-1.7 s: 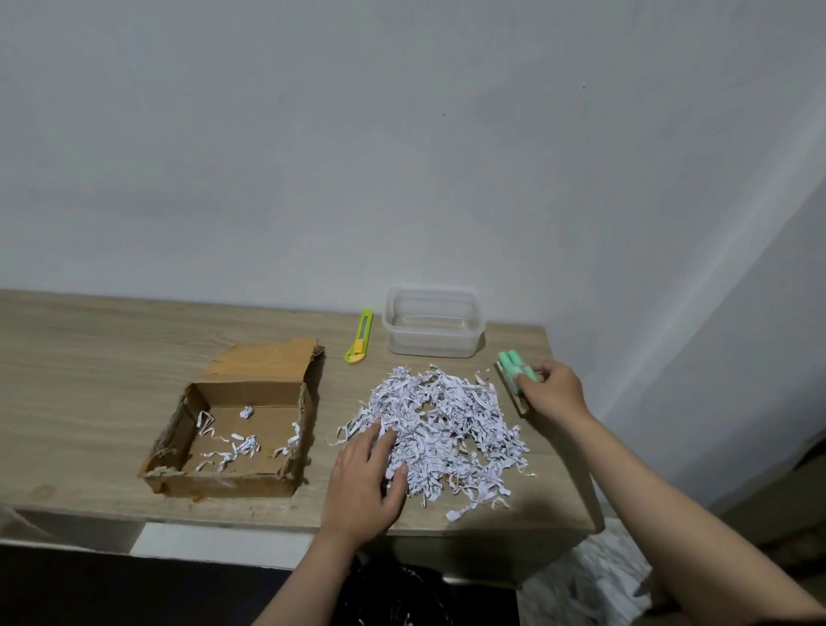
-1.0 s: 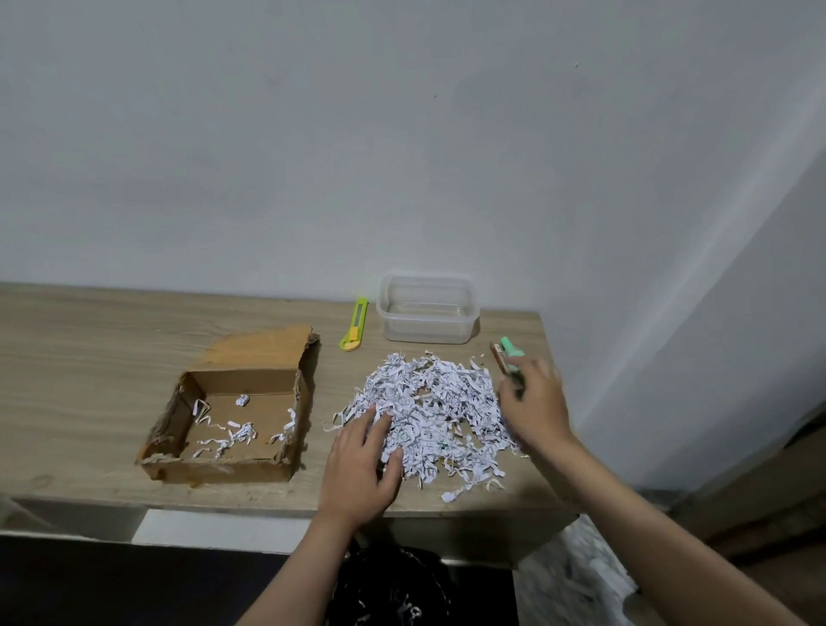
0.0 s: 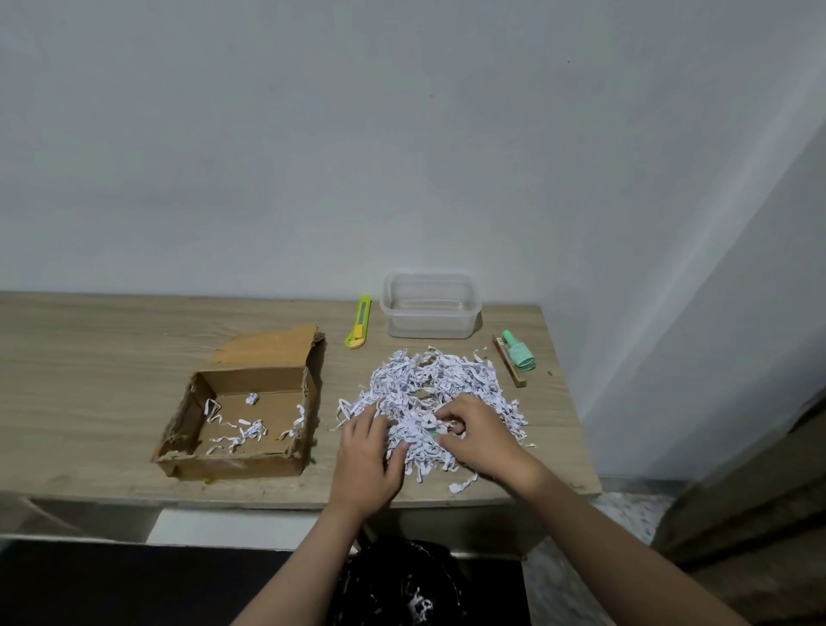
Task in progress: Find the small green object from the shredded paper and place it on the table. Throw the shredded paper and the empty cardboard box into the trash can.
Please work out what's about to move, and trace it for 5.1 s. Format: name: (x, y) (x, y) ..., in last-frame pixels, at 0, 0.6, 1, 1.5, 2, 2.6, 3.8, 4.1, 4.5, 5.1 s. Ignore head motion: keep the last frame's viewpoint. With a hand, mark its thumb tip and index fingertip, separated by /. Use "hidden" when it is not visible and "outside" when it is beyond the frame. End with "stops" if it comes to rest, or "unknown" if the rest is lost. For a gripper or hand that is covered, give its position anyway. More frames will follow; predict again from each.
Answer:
mint green and gold tube bundle: hidden (422, 429) (422, 429) (413, 425) (411, 417) (507, 361) (538, 354) stops
left hand: (404, 442)/(393, 433) (388, 435)/(382, 391) (402, 444)/(408, 414) (411, 450)/(395, 407) (397, 447)/(383, 430) (400, 442)/(363, 390) (403, 410)/(362, 376) (422, 394)/(393, 365) (412, 376)/(400, 357) (417, 372)/(421, 346)
right hand: (436, 433)/(433, 415) (441, 415)/(434, 401) (438, 419)/(432, 416) (420, 426)/(418, 416) (440, 403)/(426, 402) (538, 371)/(533, 358) (483, 395)/(498, 367) (446, 391)/(457, 367) (432, 376)/(436, 356) (445, 370)/(439, 349)

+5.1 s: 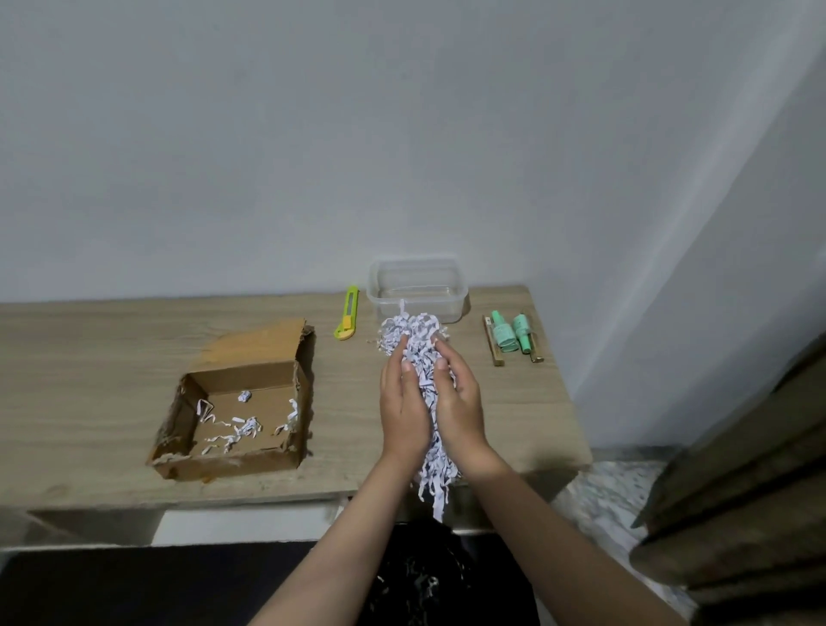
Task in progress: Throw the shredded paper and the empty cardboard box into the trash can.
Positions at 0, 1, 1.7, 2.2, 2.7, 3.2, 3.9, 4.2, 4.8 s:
pile of white shredded paper: (422, 387) (428, 484) (430, 499) (405, 601) stops
brown cardboard box: (236, 416) (236, 416) (236, 416) (236, 416) (236, 416) (236, 416) (236, 416) (222, 404) (207, 379)
left hand: (407, 361)/(409, 335) (380, 492)/(390, 468) (396, 545)/(399, 516) (400, 564)/(381, 524) (385, 531)/(371, 514) (394, 536)/(356, 435) (261, 511)/(215, 464) (244, 464)/(191, 424) (239, 422)/(173, 398)
right hand: (435, 358)/(428, 337) (426, 500)/(423, 491) (421, 544)/(414, 532) (427, 552)/(418, 548) (440, 503)/(444, 495) (386, 477)/(402, 456) (407, 550)/(393, 555) (362, 489)/(362, 499) (360, 353)/(370, 331)

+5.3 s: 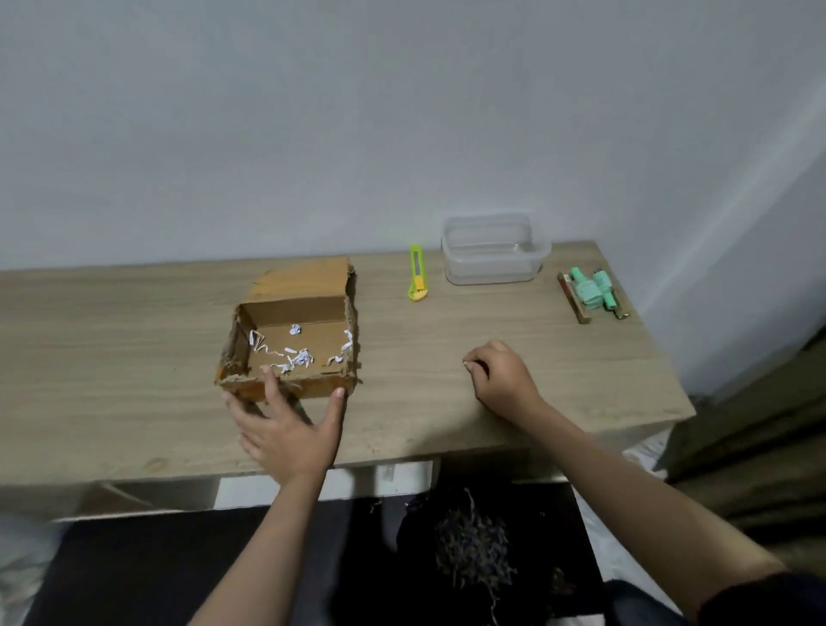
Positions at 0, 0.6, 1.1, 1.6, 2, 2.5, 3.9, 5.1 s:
brown cardboard box: (292, 345) (292, 345) (294, 350) (301, 345) (294, 343) (290, 350) (559, 591) (488, 585)
left hand: (341, 390)/(269, 366) (295, 403)/(216, 378) (263, 390)/(231, 367) (248, 383)/(233, 363) (249, 382)/(233, 364) (244, 382)/(229, 364) outside/(517, 572) (488, 384)/(459, 346)
right hand: (472, 364)/(465, 364) (494, 544)/(487, 536) (380, 408)/(381, 395) (337, 276)/(350, 293) (348, 265)/(323, 280) (333, 285)/(327, 318) (613, 605)/(633, 568) (620, 387)/(624, 367)

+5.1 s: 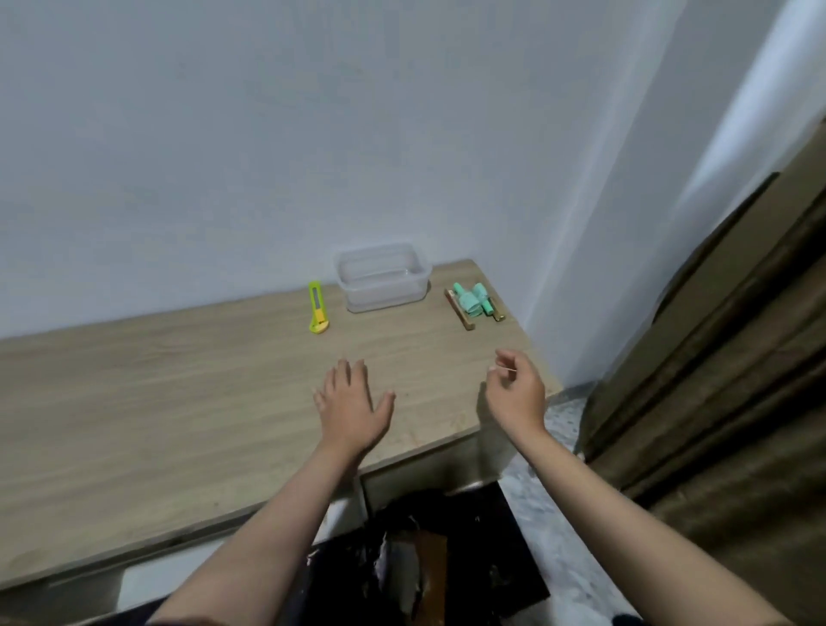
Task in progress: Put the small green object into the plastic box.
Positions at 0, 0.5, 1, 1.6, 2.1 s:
mint green and gold tube bundle: (466, 303) (466, 298) (461, 300) (403, 244) (373, 281)
mint green and gold tube bundle: (488, 299) hidden hidden (406, 226) (370, 265)
left hand: (391, 391)/(361, 364) (399, 359)/(369, 340) stops
right hand: (494, 369)/(495, 352) (453, 304)/(475, 282) (454, 307)/(461, 289) (397, 259)/(395, 232) (374, 289)/(364, 276)

